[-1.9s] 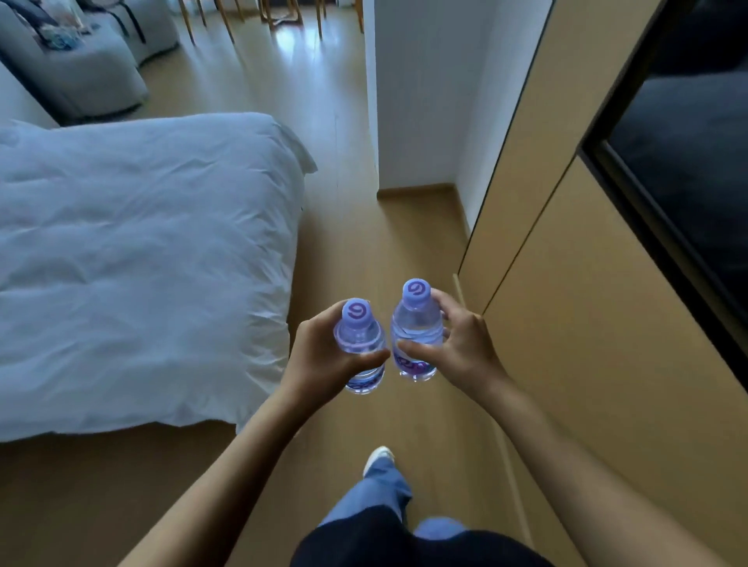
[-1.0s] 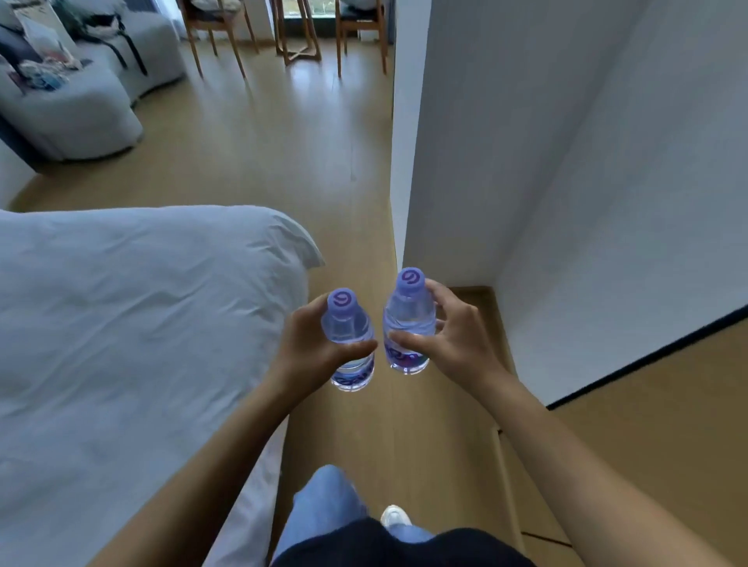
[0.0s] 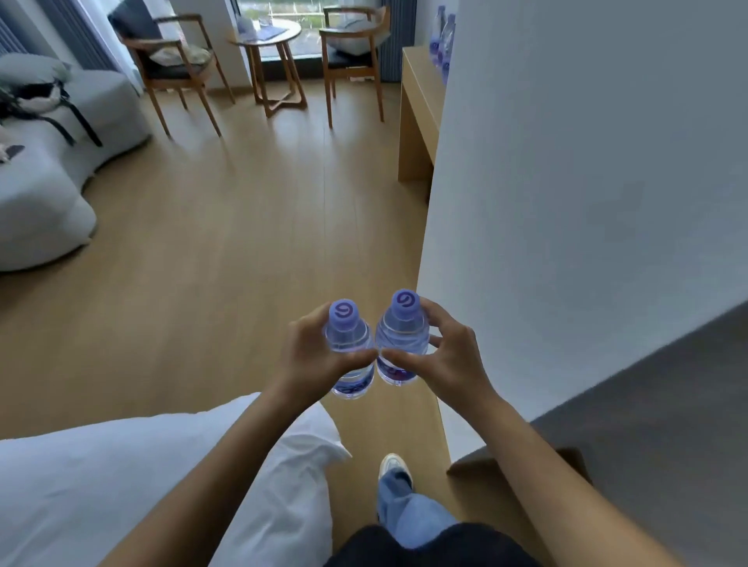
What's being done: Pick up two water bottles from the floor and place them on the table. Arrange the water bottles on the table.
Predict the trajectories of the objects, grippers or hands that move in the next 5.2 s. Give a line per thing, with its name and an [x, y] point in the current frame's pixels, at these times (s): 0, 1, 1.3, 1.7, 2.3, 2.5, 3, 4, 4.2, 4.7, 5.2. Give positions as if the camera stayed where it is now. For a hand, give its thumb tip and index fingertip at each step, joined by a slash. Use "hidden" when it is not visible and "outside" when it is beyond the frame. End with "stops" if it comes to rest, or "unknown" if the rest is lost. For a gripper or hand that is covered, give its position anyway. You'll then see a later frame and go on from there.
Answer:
clear water bottle with blue cap: [348, 348] [343, 104] [360, 74] [392, 52] [436, 62] [448, 66] [464, 75] stops
clear water bottle with blue cap: [401, 338] [367, 96] [380, 64] [410, 45] [454, 56] [466, 64] [478, 80] stops
clear water bottle with blue cap: hidden [477, 66] [477, 66] [477, 66] [477, 66] [477, 66] [477, 66] [477, 66] [477, 67] outside outside
left hand: [382, 351]/[357, 324] [351, 78]/[343, 70] [368, 50]/[362, 41] [401, 28]/[397, 23] [438, 43]/[439, 33] [450, 49]/[451, 33] [469, 58]/[469, 46] [464, 24]/[468, 22] [460, 24]/[465, 21] outside outside
right hand: [380, 348]/[400, 297] [352, 82]/[367, 68] [370, 55]/[379, 37] [399, 30]/[410, 23] [446, 40]/[455, 36] [458, 49]/[472, 42] [468, 60]/[485, 64] [470, 41]/[479, 35] [469, 41]/[479, 37] outside outside

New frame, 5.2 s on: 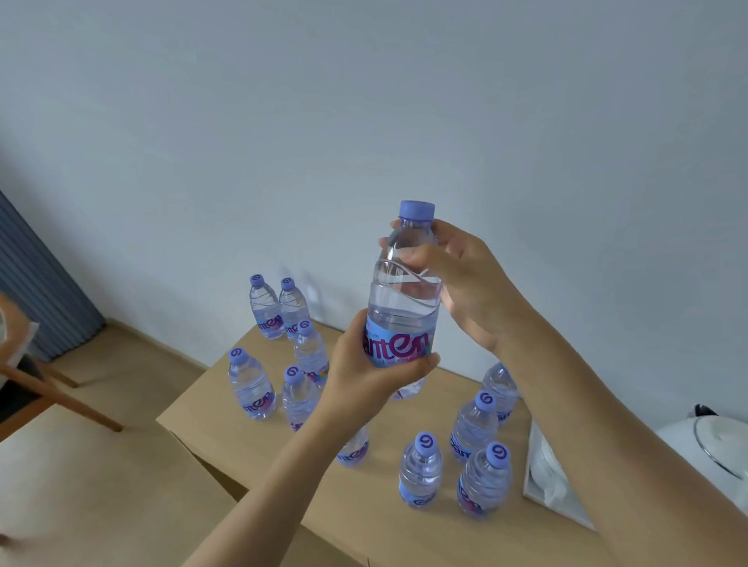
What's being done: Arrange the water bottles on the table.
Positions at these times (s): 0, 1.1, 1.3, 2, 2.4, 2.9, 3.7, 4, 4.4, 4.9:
clear water bottle with blue cap: [404, 299] [400, 315] [401, 317] [318, 319] [283, 300] [253, 254] [239, 311] [243, 320] stops
left hand: [431, 364]/[406, 322] [435, 378]/[401, 343] [433, 386]/[402, 345] [338, 390]/[328, 359] [300, 357]/[289, 329] [266, 289]/[261, 269] [241, 344]/[247, 323] [246, 348]/[253, 328] [236, 349]/[255, 329] [252, 312]/[269, 283]
right hand: [400, 256]/[390, 240] [366, 275]/[393, 253] [369, 286]/[384, 260] [277, 273]/[300, 255] [252, 262]/[267, 247] [234, 227]/[244, 215] [216, 303]/[231, 289] [220, 316]/[236, 298] [241, 320]/[248, 295] [275, 302]/[292, 287]

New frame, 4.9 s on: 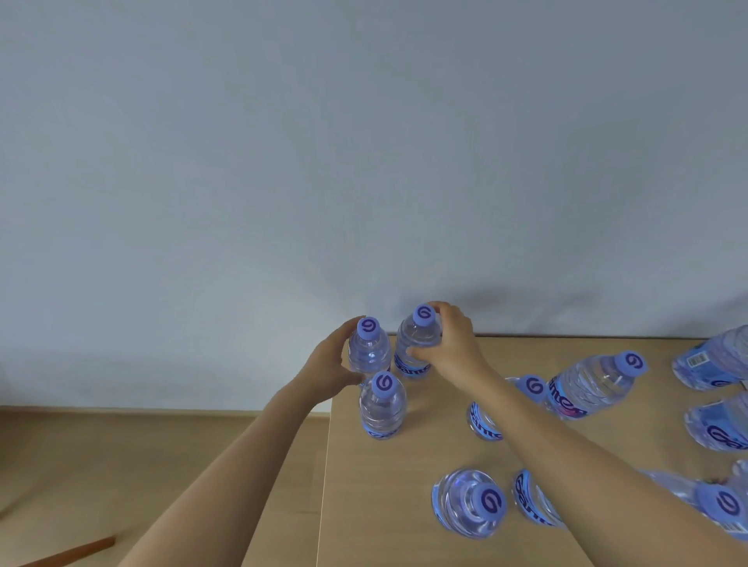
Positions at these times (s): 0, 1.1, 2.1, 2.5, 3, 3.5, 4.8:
clear water bottle with blue cap: [382, 406] [382, 406] [382, 406] [383, 408] [368, 372] [354, 326] [353, 320]
clear water bottle with blue cap: [369, 347] [318, 405] [396, 495] [397, 477] stops
clear water bottle with blue cap: [417, 341] [514, 341] [508, 348] stops
left hand: [368, 378]/[371, 321] [324, 431]/[320, 379] [402, 536]/[406, 461] [355, 458]/[353, 413] [387, 403]/[364, 368] [364, 357]/[351, 326] [439, 343]/[423, 340]
right hand: [406, 352]/[417, 315] [503, 348]/[533, 325] [488, 327]/[495, 298] [388, 430]/[378, 380] [362, 393]/[363, 370] [345, 337]/[355, 302] [490, 330]/[504, 302]

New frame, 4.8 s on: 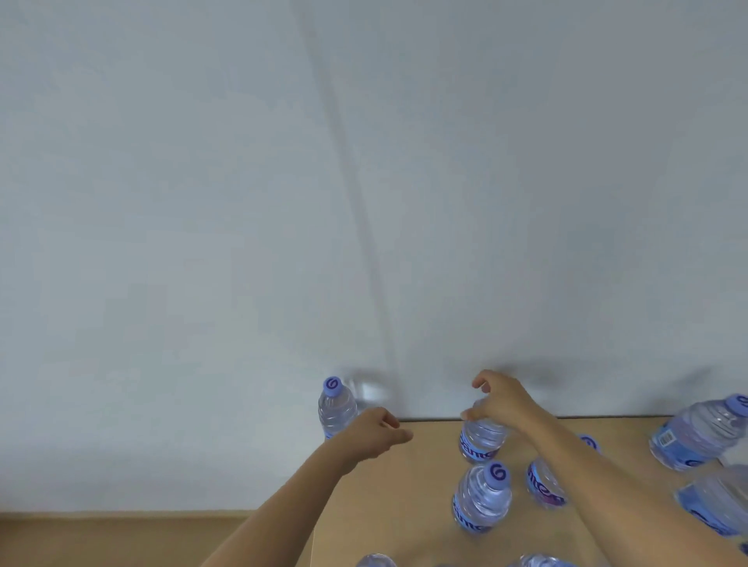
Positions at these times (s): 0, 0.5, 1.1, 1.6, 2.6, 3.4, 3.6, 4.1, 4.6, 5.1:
clear water bottle with blue cap: [484, 431] [463, 416] [404, 357] [398, 364] [370, 429] [373, 418] [374, 413] stops
left hand: [412, 431]/[399, 427] [419, 455]/[406, 426] [432, 423]/[407, 374] [427, 430]/[406, 399] [397, 466]/[377, 424] [387, 448]/[375, 453] [384, 446]/[372, 440] [390, 439]/[375, 434] [358, 463]/[346, 455] [334, 546]/[334, 535]
right hand: [460, 415]/[472, 388] [453, 419]/[462, 398] [380, 320]/[384, 305] [374, 324]/[375, 309] [354, 434]/[357, 403] [366, 429]/[368, 405] [365, 425]/[370, 394] [369, 419]/[389, 388] [368, 433]/[389, 427] [321, 535]/[359, 556]

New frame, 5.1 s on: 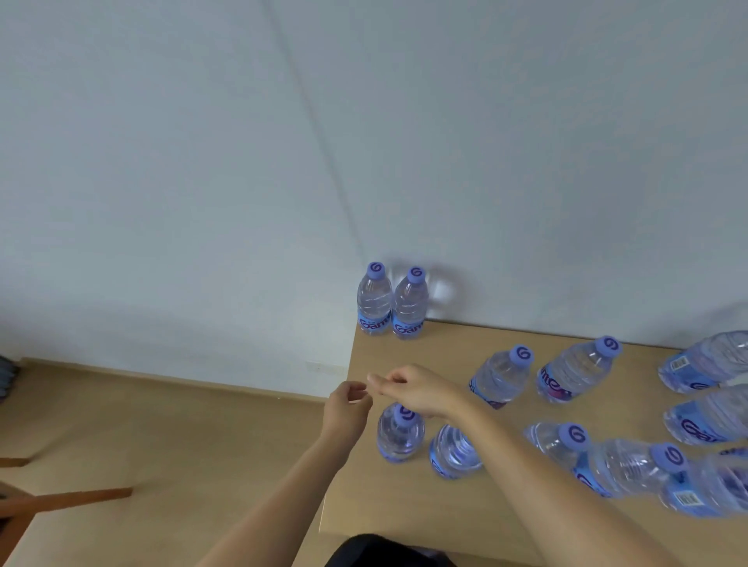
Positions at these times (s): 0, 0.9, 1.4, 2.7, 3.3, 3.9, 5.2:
clear water bottle with blue cap: [400, 433] [383, 384] [396, 324] [450, 326] [444, 319] [449, 304] [448, 305]
left hand: [367, 396]/[367, 389] [399, 457]/[384, 409] [427, 386]/[386, 356] [456, 366]/[441, 336] [453, 350]/[435, 344] [453, 334]/[442, 333] [452, 353]/[444, 341]
right hand: [365, 374]/[396, 394] [369, 348]/[385, 344] [378, 285]/[397, 275] [443, 323]/[453, 302] [441, 319]/[452, 300] [444, 309]/[450, 286] [469, 335]/[483, 334]

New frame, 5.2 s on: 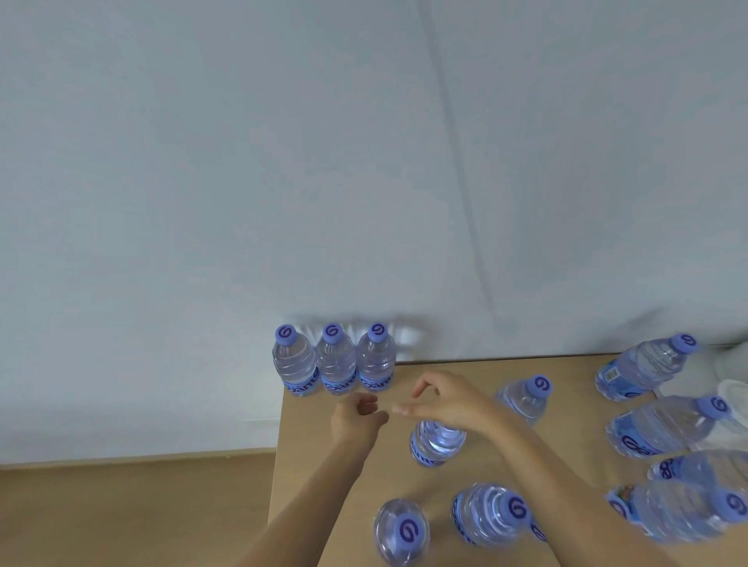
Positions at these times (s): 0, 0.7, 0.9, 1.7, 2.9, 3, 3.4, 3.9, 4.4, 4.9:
clear water bottle with blue cap: [438, 440] [437, 433] [416, 406] [369, 359] [296, 429] [295, 436] [295, 452] [290, 427] [290, 404] [293, 402]
left hand: [385, 414]/[376, 400] [390, 463]/[372, 429] [420, 497]/[400, 414] [395, 448]/[371, 393] [321, 495]/[297, 453] [319, 498]/[297, 458] [319, 500]/[296, 461] [309, 465]/[291, 433] [302, 435]/[294, 400] [304, 436]/[295, 402]
right hand: [393, 404]/[412, 393] [425, 429]/[443, 415] [422, 387]/[431, 373] [348, 326]/[352, 299] [265, 416]/[278, 403] [260, 434]/[277, 415] [270, 456]/[281, 426] [263, 439]/[281, 408] [265, 414]/[282, 383] [268, 411]/[285, 377]

